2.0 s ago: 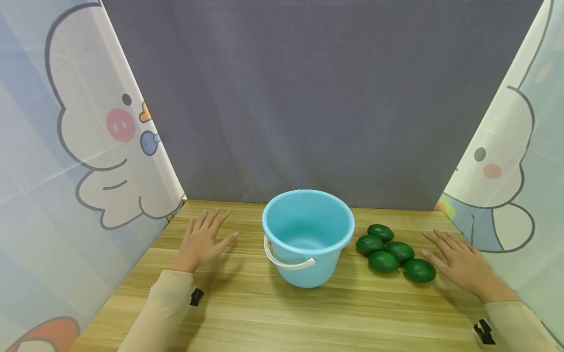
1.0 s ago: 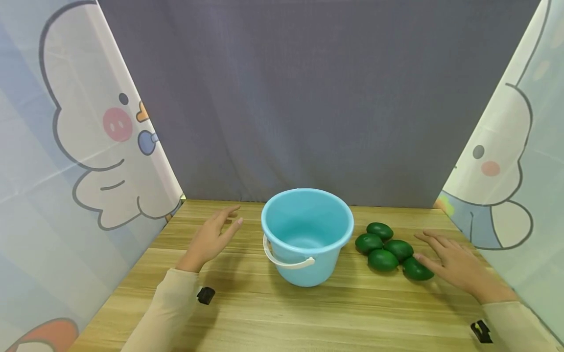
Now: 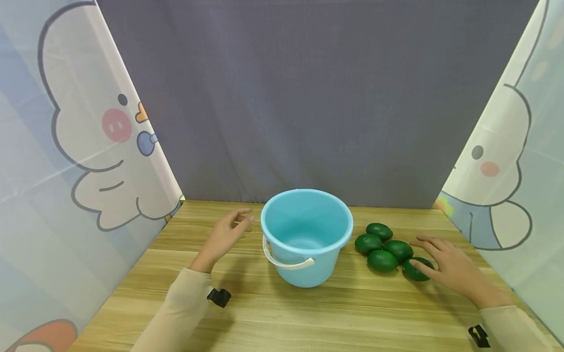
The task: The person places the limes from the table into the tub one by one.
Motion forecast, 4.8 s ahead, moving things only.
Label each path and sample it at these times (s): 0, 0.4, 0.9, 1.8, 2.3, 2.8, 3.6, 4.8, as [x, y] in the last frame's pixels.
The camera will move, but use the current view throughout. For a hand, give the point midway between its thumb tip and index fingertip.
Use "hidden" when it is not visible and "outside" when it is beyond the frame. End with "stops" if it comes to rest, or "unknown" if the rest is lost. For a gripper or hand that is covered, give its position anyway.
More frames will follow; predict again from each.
dark green lime: [418, 269] [418, 269] [418, 269] [418, 269] [418, 268] [418, 268] [418, 264] [414, 249]
left hand: [250, 215] [253, 214] [255, 215] [261, 217] stops
right hand: [416, 258] [415, 264] [416, 271] [416, 274] [415, 274] [415, 274] [416, 269] [413, 255]

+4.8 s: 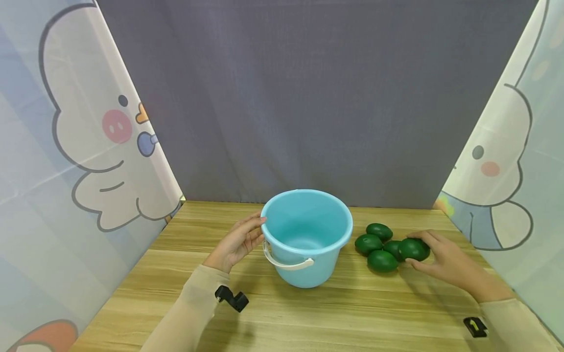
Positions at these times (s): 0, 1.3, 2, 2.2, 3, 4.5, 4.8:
dark green lime: [414, 249] [404, 236] [400, 230] [399, 228] [390, 219] [373, 212] [370, 211]
right hand: [413, 255] [404, 241] [398, 235] [398, 233] [390, 223] [372, 215] [369, 214]

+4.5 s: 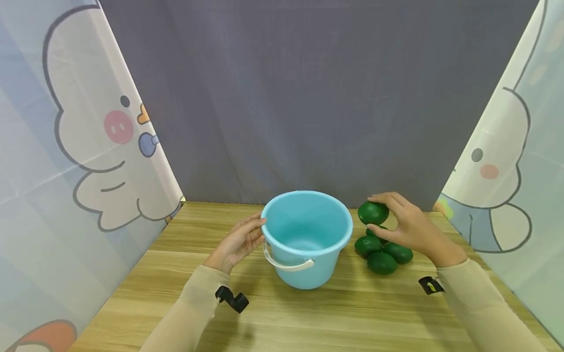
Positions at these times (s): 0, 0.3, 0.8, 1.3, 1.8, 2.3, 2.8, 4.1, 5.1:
dark green lime: [373, 213] [370, 212] [362, 211] [353, 209] [347, 208] [340, 211] [337, 212] hidden hidden
right hand: [372, 216] [369, 215] [362, 214] [352, 213] [345, 213] [338, 215] [335, 217] [356, 218] [379, 231]

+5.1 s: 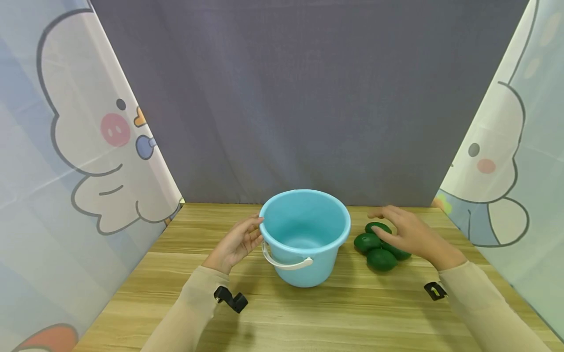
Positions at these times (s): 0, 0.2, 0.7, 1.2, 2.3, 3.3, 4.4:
right hand: [376, 228] [379, 231] [383, 240] [384, 249] [381, 259] [380, 264] [376, 269]

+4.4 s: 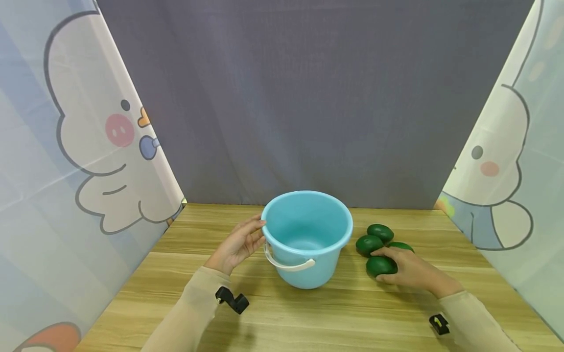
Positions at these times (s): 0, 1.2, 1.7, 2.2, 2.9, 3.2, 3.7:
dark green lime: [382, 267] [382, 266] [384, 264] [384, 258] [383, 249] [382, 246] [381, 240]
right hand: [378, 271] [379, 271] [379, 268] [381, 263] [381, 254] [380, 251] [381, 244]

